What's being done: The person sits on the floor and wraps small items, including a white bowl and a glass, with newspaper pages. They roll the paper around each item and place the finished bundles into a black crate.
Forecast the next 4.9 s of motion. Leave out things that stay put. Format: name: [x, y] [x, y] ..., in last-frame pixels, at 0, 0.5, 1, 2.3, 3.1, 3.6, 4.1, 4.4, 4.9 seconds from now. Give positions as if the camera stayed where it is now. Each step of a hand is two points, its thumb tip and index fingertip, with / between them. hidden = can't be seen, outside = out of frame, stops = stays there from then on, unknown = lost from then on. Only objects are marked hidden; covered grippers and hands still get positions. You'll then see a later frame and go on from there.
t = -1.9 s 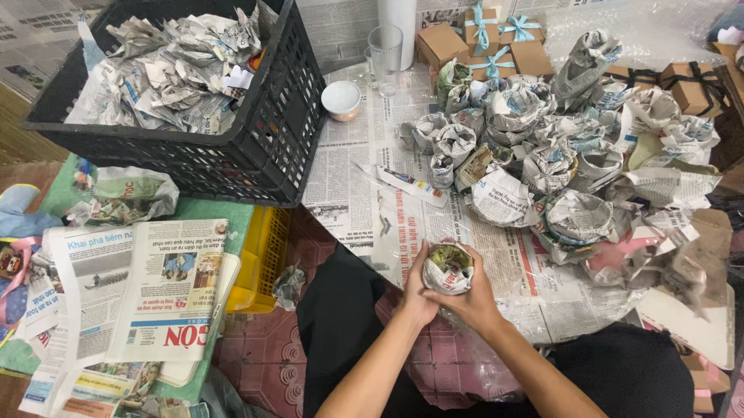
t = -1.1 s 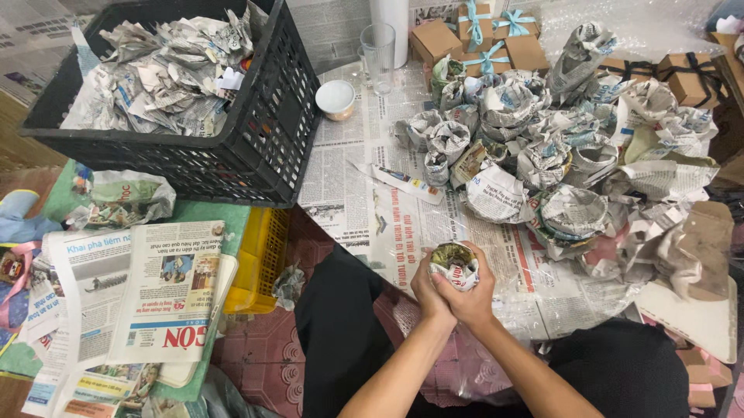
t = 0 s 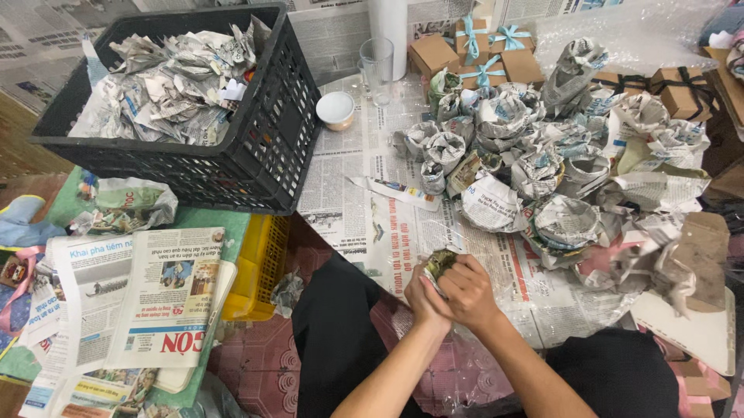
newspaper-wrapped cup with red lettering: [441, 267] [455, 257] [451, 269] [458, 252] [437, 221] [443, 207] [447, 201] [450, 202] [445, 198]
left hand: [418, 264]/[432, 265] [416, 258]/[439, 258] [427, 260]/[428, 240] [437, 234]/[452, 229] [445, 253]/[408, 198] [446, 229]/[434, 191] [452, 221]/[421, 182] [458, 221]/[423, 184] [382, 211]/[371, 189]
right hand: [424, 278]/[442, 287] [435, 259]/[443, 276] [436, 275]/[449, 287] [434, 269]/[465, 228] [418, 234]/[444, 199] [424, 224]/[457, 186] [435, 242]/[468, 218] [436, 246]/[466, 221] [397, 231]/[407, 201]

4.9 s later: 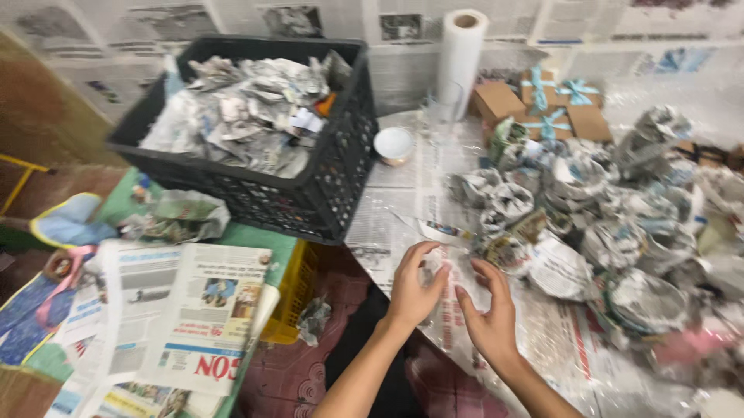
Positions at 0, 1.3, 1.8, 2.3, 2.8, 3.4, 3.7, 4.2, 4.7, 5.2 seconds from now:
newspaper sheet with blue headline: hidden hidden [249, 116] [255, 115] [254, 98] [340, 175] [402, 224] [489, 289] [503, 315] [495, 314]
left hand: [448, 268]/[437, 242] [234, 133]/[233, 106] [225, 132]/[223, 105] [236, 125]/[221, 108] [222, 112]/[222, 100] [320, 179]/[311, 181] [403, 228]/[380, 235] [447, 262]/[457, 259] [460, 304]/[459, 284] [449, 298]/[442, 294]
right hand: [460, 290]/[475, 260] [300, 161]/[297, 157] [279, 138]/[278, 140] [260, 103]/[248, 87] [271, 71]/[276, 67] [360, 182]/[359, 152] [433, 242]/[430, 205] [537, 331]/[540, 325] [548, 362]/[538, 348] [525, 383]/[527, 342]

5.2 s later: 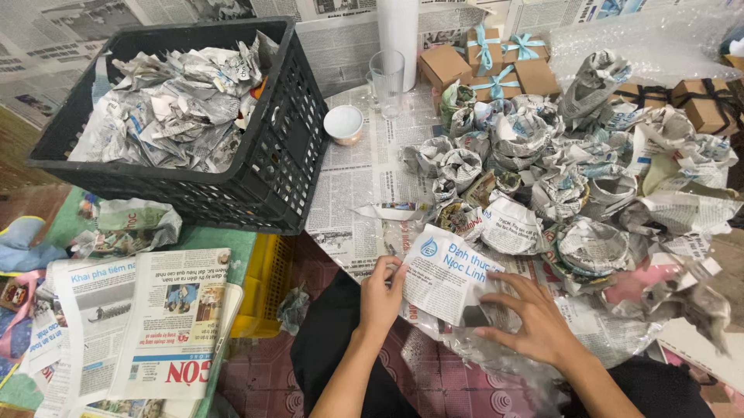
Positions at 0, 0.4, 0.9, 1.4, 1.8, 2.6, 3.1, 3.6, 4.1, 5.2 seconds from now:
newspaper sheet with blue headline: [450, 276] [442, 293] [441, 295] [424, 276] [446, 293] [445, 306] [412, 272] [405, 241] [371, 231] [451, 299]
small shallow white bowl: [343, 121] [343, 121] [343, 121] [343, 121] [343, 121] [343, 121] [343, 121] [339, 117] [339, 107] [451, 283]
left hand: [405, 268]/[399, 264] [404, 292]/[400, 290] [426, 320]/[419, 313] [397, 297]/[390, 276] [413, 320]/[384, 295] [424, 320]/[439, 269] [400, 294]/[410, 244] [393, 258]/[404, 244] [344, 214]/[353, 206] [407, 285]/[396, 248]
right hand: [482, 335]/[482, 298] [461, 321]/[467, 273] [445, 302]/[437, 284] [497, 330]/[474, 312] [516, 344]/[499, 310] [434, 268]/[431, 263] [364, 160]/[366, 157] [349, 136]/[344, 130] [352, 124]/[348, 116] [476, 308]/[464, 293]

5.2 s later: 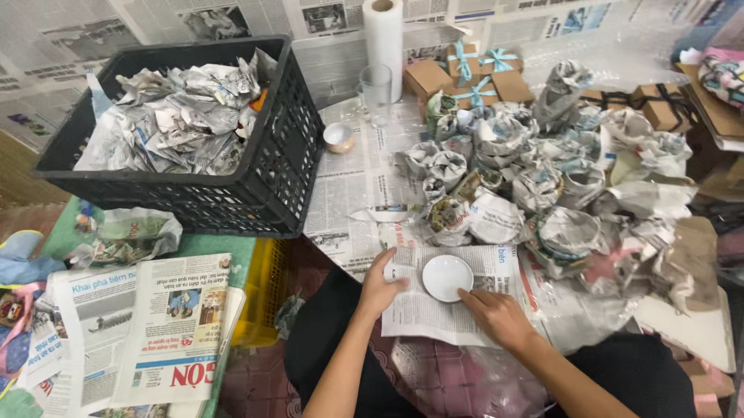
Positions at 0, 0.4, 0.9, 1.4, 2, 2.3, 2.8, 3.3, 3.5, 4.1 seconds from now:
newspaper sheet with blue headline: [449, 294] [446, 293] [455, 291] [463, 291] stops
left hand: [407, 283]/[394, 250] [402, 284]/[389, 246] [398, 260]/[402, 251] [420, 304]/[441, 297] [448, 305]/[442, 303] [447, 300]/[439, 293] [455, 307]/[449, 298] [443, 319]/[450, 299] [449, 322]/[456, 299] [429, 303]/[443, 289]
right hand: [473, 301]/[461, 287] [480, 310]/[465, 297] [474, 309]/[463, 299] [471, 313]/[470, 302] [471, 322]/[467, 301] [456, 333]/[457, 297] [459, 307]/[461, 303] [457, 301]/[469, 296] [463, 301]/[467, 296] [496, 335]/[451, 318]

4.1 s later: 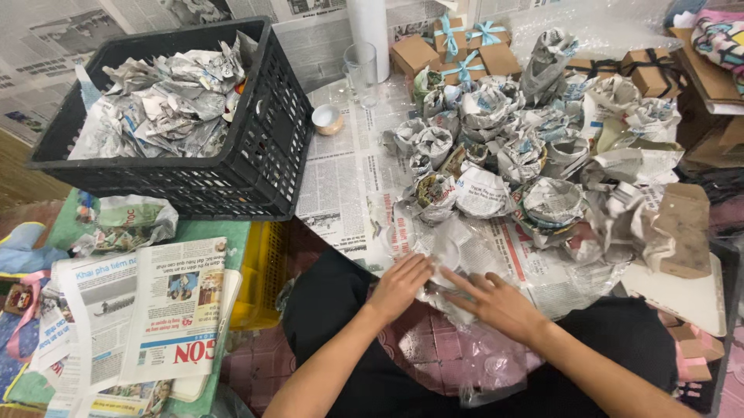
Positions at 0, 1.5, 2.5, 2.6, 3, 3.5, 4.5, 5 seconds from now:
newspaper sheet with blue headline: [453, 262] [442, 247] [441, 247] [440, 245] [432, 252] [430, 260] [431, 267] [434, 258]
left hand: [419, 278]/[431, 265] [424, 285]/[435, 272] [428, 286]/[435, 264] [434, 288]/[436, 266] [423, 249]/[406, 229] [423, 249]/[418, 242] [432, 292]/[426, 251] [423, 271]/[428, 247]
right hand: [484, 308]/[439, 293] [446, 254]/[445, 239] [444, 257]/[446, 252] [444, 255]/[451, 247] [440, 254]/[442, 244] [444, 256]/[440, 249] [443, 295]/[436, 253] [441, 278]/[435, 252]

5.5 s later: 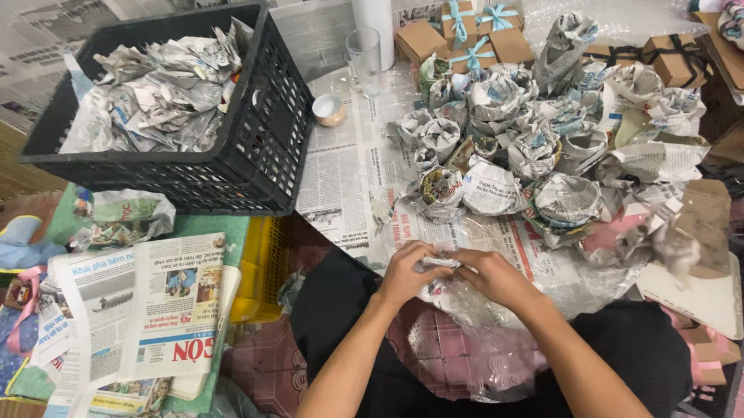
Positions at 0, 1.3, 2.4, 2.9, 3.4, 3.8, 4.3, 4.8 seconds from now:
newspaper sheet with blue headline: [441, 265] [455, 271] [490, 251] [505, 169] [493, 172] [451, 164] stops
left hand: [448, 273]/[436, 258] [413, 240]/[432, 261] [474, 267]/[467, 274] [473, 194]/[487, 182] [474, 214]/[488, 191] [372, 200]/[373, 191] [343, 184]/[345, 175] [365, 196]/[366, 186]
right hand: [460, 274]/[452, 261] [479, 250]/[476, 275] [520, 220]/[514, 243] [524, 193]/[534, 170] [496, 217]/[510, 192] [434, 227]/[439, 197] [484, 182]/[490, 183] [460, 199]/[486, 160]

